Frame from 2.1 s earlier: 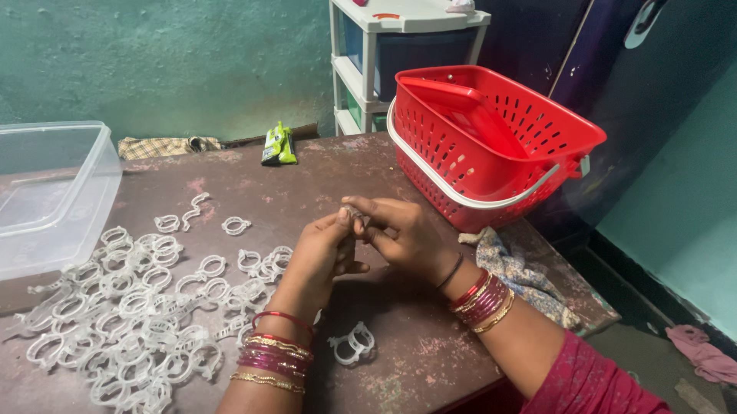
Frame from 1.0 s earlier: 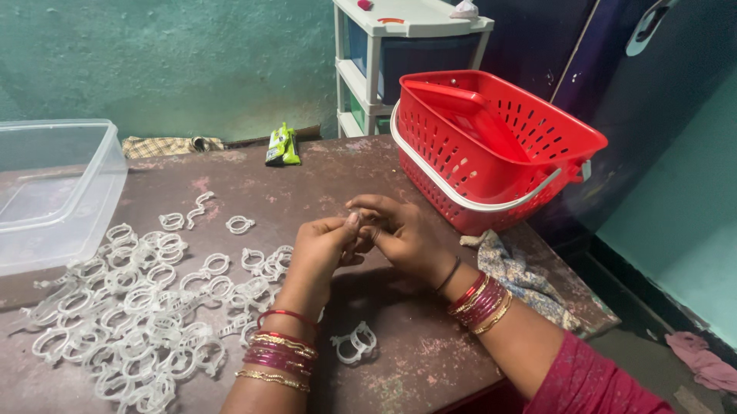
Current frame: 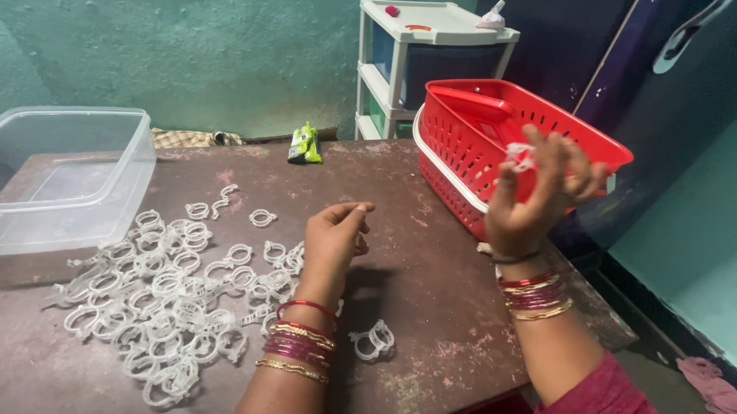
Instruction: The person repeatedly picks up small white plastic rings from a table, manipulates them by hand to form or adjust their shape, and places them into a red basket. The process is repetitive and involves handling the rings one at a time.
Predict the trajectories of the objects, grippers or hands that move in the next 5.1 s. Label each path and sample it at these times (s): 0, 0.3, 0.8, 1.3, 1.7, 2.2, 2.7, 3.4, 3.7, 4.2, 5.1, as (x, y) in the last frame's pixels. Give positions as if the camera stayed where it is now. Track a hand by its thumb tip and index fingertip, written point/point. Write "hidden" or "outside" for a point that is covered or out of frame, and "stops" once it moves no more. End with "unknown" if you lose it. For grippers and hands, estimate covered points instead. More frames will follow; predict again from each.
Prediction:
white plastic ring clip: hidden hidden (332, 265) (332, 265) (334, 264) (364, 246) (368, 246) (376, 221) (379, 216) (385, 216) (396, 225)
white plastic ring clip: hidden hidden (333, 307) (350, 287) (365, 274) (381, 259) stops
white plastic ring clip: (381, 336) (381, 336) (381, 336) (384, 314) (386, 298) (388, 279) stops
white plastic ring clip: (365, 346) (365, 346) (365, 346) (365, 346) (365, 346) (371, 274) stops
left hand: (362, 207)/(371, 207) (363, 209)/(374, 209) (316, 190)/(327, 187) (316, 192)/(329, 189) (314, 191)/(325, 189) (315, 192)/(327, 190) (352, 238)/(353, 236) (364, 223)/(369, 212) (363, 213)/(363, 202) (365, 211)/(365, 204) (376, 215)/(381, 206)
right hand: (504, 162)/(533, 132) (530, 152)/(543, 133) (383, 321)/(361, 283) (367, 304)/(358, 288) (362, 318)/(339, 281) (376, 280)/(365, 263) (386, 248)/(382, 240) (385, 232)/(376, 210) (387, 227)/(379, 205) (391, 228)/(381, 205) (398, 238)/(392, 210)

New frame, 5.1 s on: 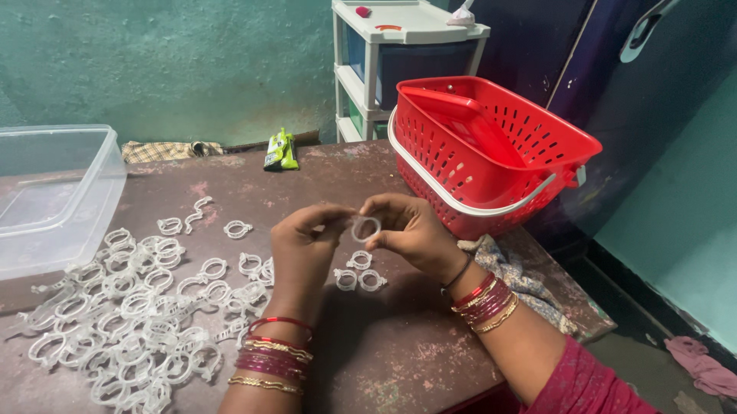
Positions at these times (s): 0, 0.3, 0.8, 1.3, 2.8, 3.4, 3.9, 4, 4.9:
white plastic ring clip: (366, 228) (368, 209) (360, 215) (346, 235) (368, 230) (358, 217) (341, 212) (342, 215) (350, 217)
left hand: (346, 220)/(350, 210) (351, 217)/(347, 209) (357, 224)/(350, 200) (335, 213)/(331, 221) (356, 225)/(356, 219) (353, 234)/(354, 203) (341, 217)/(332, 204) (347, 222)/(333, 209) (354, 226)/(346, 205)
right hand: (370, 240)/(362, 213) (375, 224)/(369, 192) (371, 218)/(366, 203) (358, 241)/(348, 229) (371, 223)/(363, 213) (373, 218)/(363, 202) (364, 231)/(353, 213) (361, 231)/(351, 212) (362, 226)/(358, 213)

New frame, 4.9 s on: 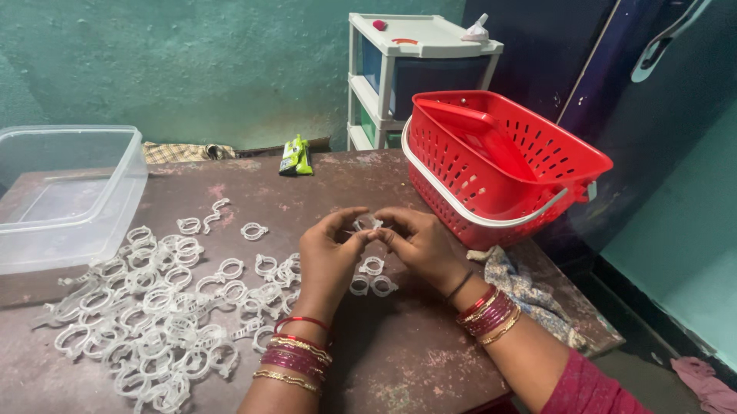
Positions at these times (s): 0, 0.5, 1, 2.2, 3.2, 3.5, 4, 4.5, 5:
white plastic ring clip: (367, 223) (369, 221) (432, 180) hidden hidden hidden hidden hidden hidden
white plastic ring clip: (372, 266) (372, 266) hidden hidden hidden (360, 237) (375, 222) stops
left hand: (371, 232)/(364, 211) (376, 226)/(365, 205) (390, 257)/(385, 243) (373, 266)/(367, 269) (366, 234)/(365, 233) (365, 231)/(358, 229) (360, 233)/(357, 224) (362, 224)/(360, 219) (358, 221)/(357, 217)
right hand: (379, 232)/(375, 219) (383, 230)/(381, 220) (438, 189)/(446, 183) (498, 160)/(506, 178) (376, 234)/(371, 228) (376, 236)/(370, 231) (389, 221)/(376, 211) (390, 223)/(376, 217) (386, 224)/(373, 219)

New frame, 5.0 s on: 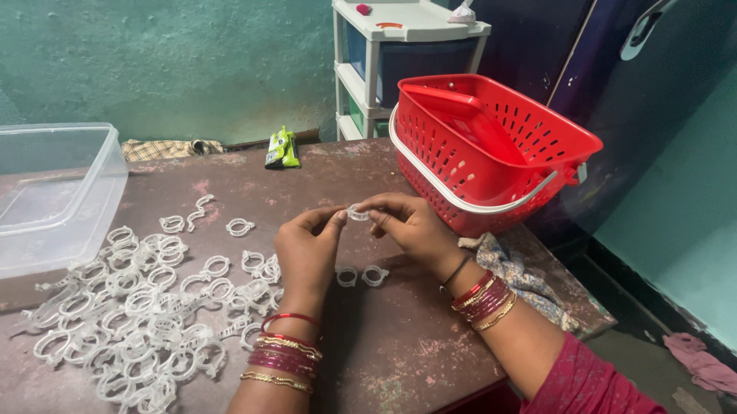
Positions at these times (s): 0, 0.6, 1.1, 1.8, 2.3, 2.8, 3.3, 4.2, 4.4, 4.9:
white plastic ring clip: (359, 213) (355, 216) (358, 211) (362, 210) (368, 211) (367, 213) (366, 219) (374, 223) (382, 214) (375, 206)
left hand: (343, 212)/(342, 208) (343, 214)/(338, 217) (350, 219)/(346, 218) (350, 218)/(343, 207) (351, 217)/(346, 210) (349, 215)/(347, 202) (349, 217)/(350, 203) (359, 222)/(363, 209) (354, 214)/(352, 208) (356, 219)/(354, 215)
right hand: (373, 215)/(359, 210) (370, 221)/(358, 212) (365, 220)/(359, 210) (367, 225)/(361, 193) (367, 230)/(360, 202) (364, 231)/(361, 202) (365, 239)/(361, 205) (370, 239)/(372, 211) (378, 227)/(386, 194) (380, 212)/(372, 180)

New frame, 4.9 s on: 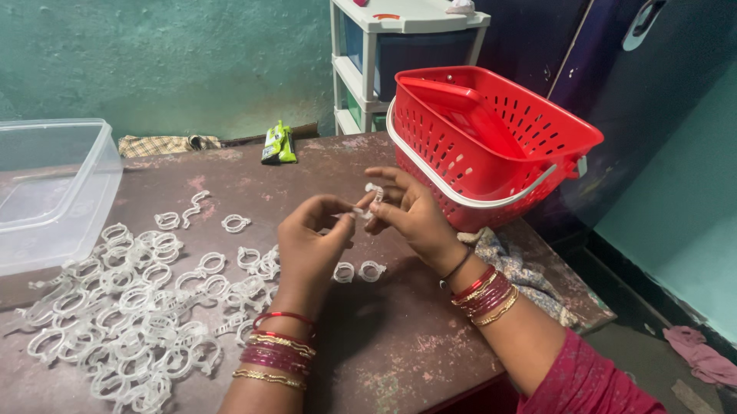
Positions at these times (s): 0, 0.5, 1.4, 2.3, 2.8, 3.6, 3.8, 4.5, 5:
white plastic ring clip: (370, 201) (383, 204) (364, 212) (360, 212) (358, 214) (355, 217) (352, 217) (354, 217) (349, 209)
left hand: (351, 214)/(349, 210) (380, 230)/(375, 223) (343, 216)/(338, 214) (356, 217)/(355, 212) (359, 222)/(351, 215) (362, 228)/(357, 200) (361, 225)/(355, 197) (352, 223)/(352, 200) (350, 217)/(345, 200)
right hand: (375, 207)/(367, 175) (380, 195)/(371, 198) (365, 214)/(359, 197) (364, 210)/(347, 197) (359, 214)/(347, 206) (366, 214)/(365, 210) (362, 217)/(361, 210) stops

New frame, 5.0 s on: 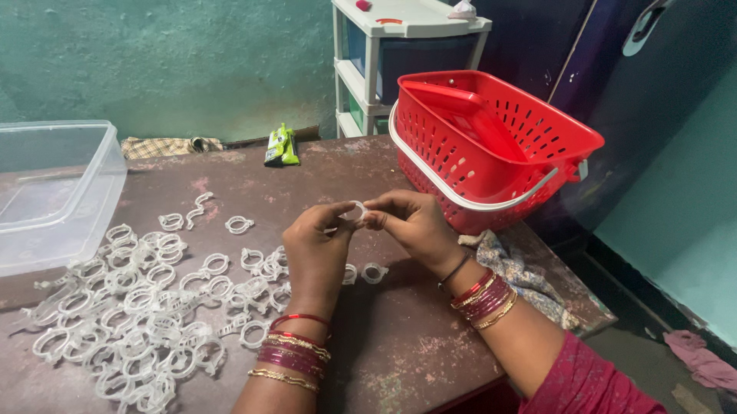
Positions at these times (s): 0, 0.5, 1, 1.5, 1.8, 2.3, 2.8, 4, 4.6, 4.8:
white plastic ring clip: (355, 212) (374, 189) (415, 158) (484, 135) (492, 134) hidden hidden hidden hidden hidden
white plastic ring clip: (373, 274) (373, 274) (373, 274) (381, 270) (375, 264) (365, 240) (353, 214) (358, 217) (351, 220) (350, 220)
left hand: (356, 220)/(351, 203) (354, 213)/(353, 206) (391, 269)/(381, 250) (377, 280)/(382, 267) (379, 273)/(385, 254) (376, 244)/(378, 215) (361, 221)/(349, 192) (373, 232)/(356, 199) (377, 233)/(352, 204) (369, 231)/(349, 194)
right hand: (371, 216)/(364, 208) (386, 194)/(387, 181) (421, 169)/(426, 163) (491, 147)/(493, 142) (505, 151)/(501, 137) (426, 188)/(416, 174) (372, 223)/(365, 204) (377, 212)/(367, 201) (373, 220)/(363, 205) (371, 219)/(358, 205)

